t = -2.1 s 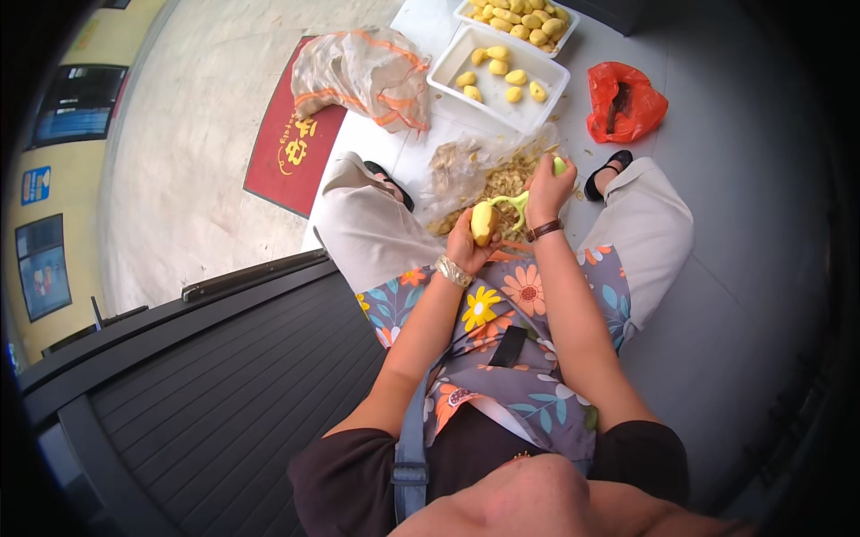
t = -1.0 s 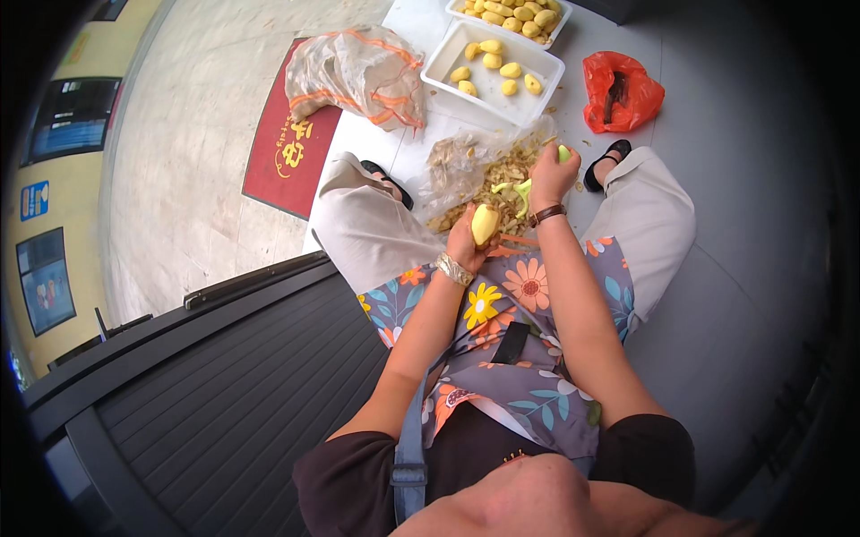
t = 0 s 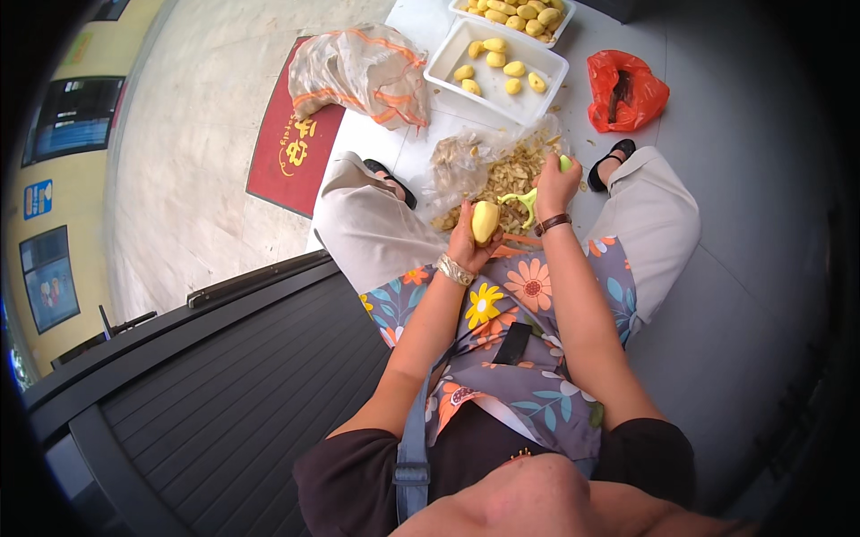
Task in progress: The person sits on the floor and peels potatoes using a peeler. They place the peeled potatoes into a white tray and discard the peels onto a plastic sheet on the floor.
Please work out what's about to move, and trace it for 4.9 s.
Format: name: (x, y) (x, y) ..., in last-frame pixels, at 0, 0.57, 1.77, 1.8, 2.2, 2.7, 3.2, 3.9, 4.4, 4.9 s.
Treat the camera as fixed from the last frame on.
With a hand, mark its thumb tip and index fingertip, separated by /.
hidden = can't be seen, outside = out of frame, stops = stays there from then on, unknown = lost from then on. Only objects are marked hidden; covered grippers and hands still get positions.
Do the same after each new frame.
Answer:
left hand: (466, 200)/(492, 209) (475, 206)/(483, 197) (500, 233)/(489, 207) (499, 232)/(488, 207) (499, 231)/(487, 204) (491, 231)/(490, 205) (481, 218)/(488, 203) (471, 202)/(493, 210) (473, 201)/(497, 231) (466, 199)/(499, 211)

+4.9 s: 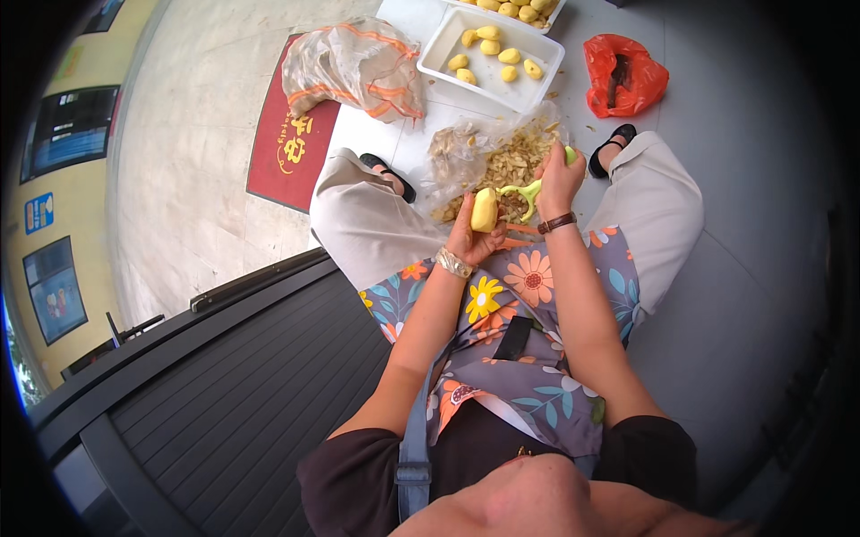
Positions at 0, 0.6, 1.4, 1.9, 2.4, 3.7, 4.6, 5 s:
light green peeler: (531, 191) (543, 176) (513, 218) (504, 232) (502, 240) (456, 194) (518, 203) (530, 161)
yellow peeled potato: (484, 209) (490, 215) (468, 98) (457, 52) stops
large oblong potato: hidden hidden hidden hidden hidden (400, 69) (490, 202) (497, 210)
orange-striped woven sack: (355, 67) (355, 67) (355, 67) (358, 63) (355, 88) (308, 79) stops
left hand: (463, 191)/(497, 202) (475, 196)/(499, 205) (470, 200)/(473, 199) (422, 126)/(413, 124) (366, 104)/(356, 102) (380, 72)/(366, 42) (465, 188)/(482, 174) (473, 194)/(494, 182)
right hand: (559, 142)/(559, 150) (569, 134)/(577, 140) (531, 188)/(534, 193) (515, 206)/(527, 209) (510, 219)/(516, 225) (446, 210)/(418, 171) (534, 137)/(535, 140) (555, 108)/(555, 116)

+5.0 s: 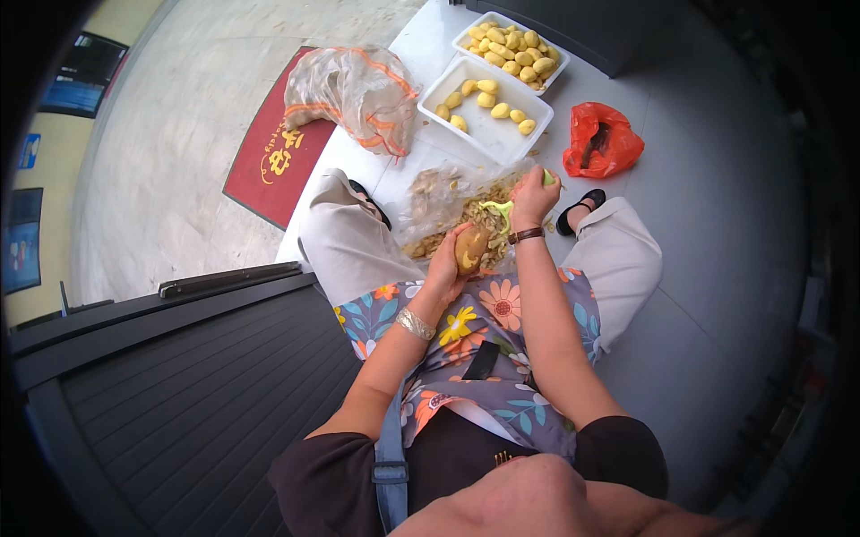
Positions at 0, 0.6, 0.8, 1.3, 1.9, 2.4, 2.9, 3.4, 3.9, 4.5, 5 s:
light green peeler: (507, 208) (481, 233) (511, 207) (513, 217) (515, 220) (504, 218) (481, 235) (483, 239) (501, 222) (513, 212) (497, 219)
large oblong potato: (470, 248) (461, 245) (469, 247) (467, 253) (472, 255) (454, 243) (459, 240) (459, 246) stops
right hand: (536, 164)/(535, 172) (505, 184)/(506, 200) (537, 165)/(536, 177) (538, 176)/(543, 178) (538, 176)/(544, 179) (512, 183)/(519, 186) (505, 188)/(511, 193) (507, 188)/(513, 190) (523, 175)/(527, 179) (547, 175)/(549, 179) (523, 174)/(525, 178)

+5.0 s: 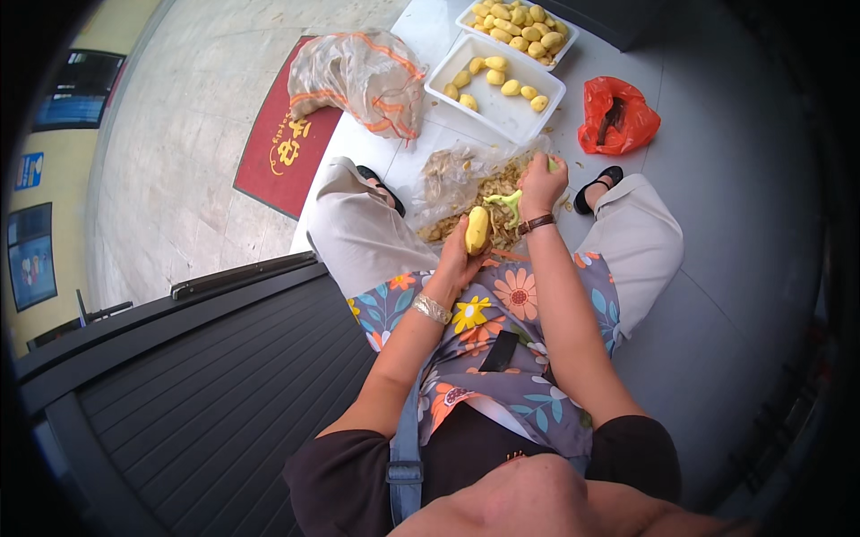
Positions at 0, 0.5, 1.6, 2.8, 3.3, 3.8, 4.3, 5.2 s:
light green peeler: (513, 200) (512, 204) (530, 206) (525, 212) (520, 215) (516, 205) (492, 231) (506, 226)
left hand: (462, 216)/(483, 218) (467, 218)/(484, 224) (493, 248)/(486, 221) (488, 244)/(473, 220) (467, 211)/(489, 221) (468, 213)/(485, 221) (460, 217)/(477, 218) (464, 211)/(487, 216)
right hand: (539, 152)/(542, 157) (539, 156)/(542, 160) (555, 158)/(558, 167) (560, 171)/(563, 178) (557, 170)/(557, 180) (548, 156)/(550, 159) (514, 176)/(515, 179) (536, 172)/(539, 182)

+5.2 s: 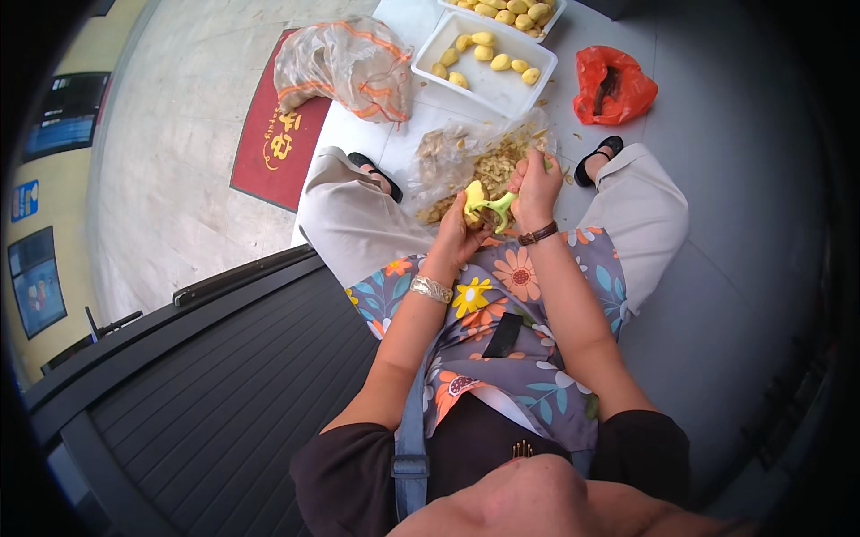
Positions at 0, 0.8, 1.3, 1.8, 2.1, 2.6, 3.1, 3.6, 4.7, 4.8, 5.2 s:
light green peeler: (503, 204) (526, 175) (488, 204) (505, 197) (492, 199) (506, 185) (491, 208) (513, 183) (533, 185) (533, 184) (530, 176)
left hand: (460, 190)/(483, 194) (462, 191)/(485, 200) (458, 186)/(477, 187) (459, 188)/(479, 196) (455, 188)/(479, 197) (466, 195)/(488, 206) (458, 193)/(483, 207) (467, 196)/(489, 205) (494, 219)/(489, 203) stops
right hand: (530, 146)/(534, 156) (554, 128)/(557, 131) (511, 148)/(516, 152) (536, 146)/(538, 152) (519, 148)/(521, 151) (534, 129)/(537, 135) (518, 151)/(521, 157) (544, 135)/(548, 139) (572, 142)/(573, 151) (574, 140)/(574, 150) (563, 131)/(566, 136)

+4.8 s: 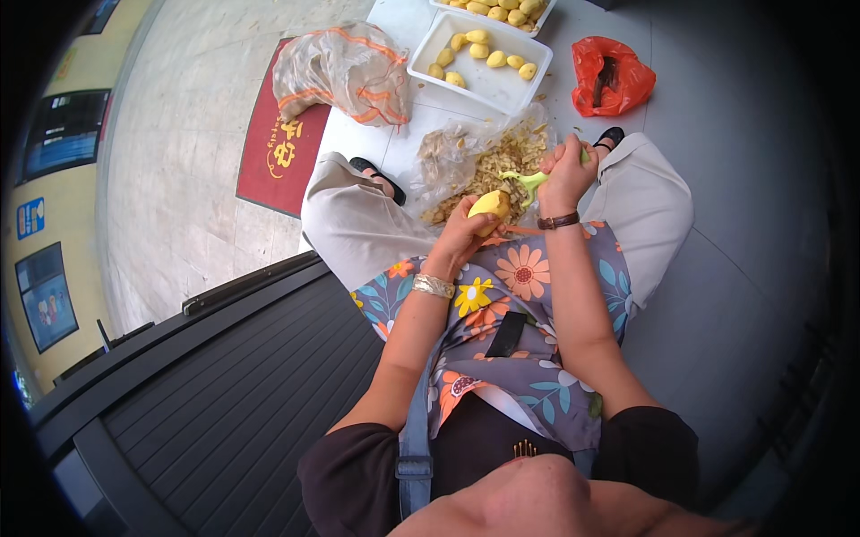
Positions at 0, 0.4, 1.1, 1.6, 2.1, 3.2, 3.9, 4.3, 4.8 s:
light green peeler: (532, 180) (530, 173) (520, 187) (512, 195) (531, 178) (510, 190) (523, 186) (527, 177) (509, 191)
left hand: (494, 217)/(488, 202) (491, 217)/(485, 197) (497, 220)/(488, 198) (490, 220)/(482, 196) (487, 216)/(478, 196) (494, 234)/(477, 204) (487, 225)/(473, 195) (475, 208)/(478, 195) (475, 207)/(484, 197)
right hand: (571, 134)/(572, 143) (560, 125)/(564, 130) (551, 134)/(553, 140) (541, 137)/(541, 146) (555, 126)/(555, 133) (540, 125)/(544, 132) (556, 130)/(560, 142) (562, 126)/(562, 136) (543, 134)/(542, 143)

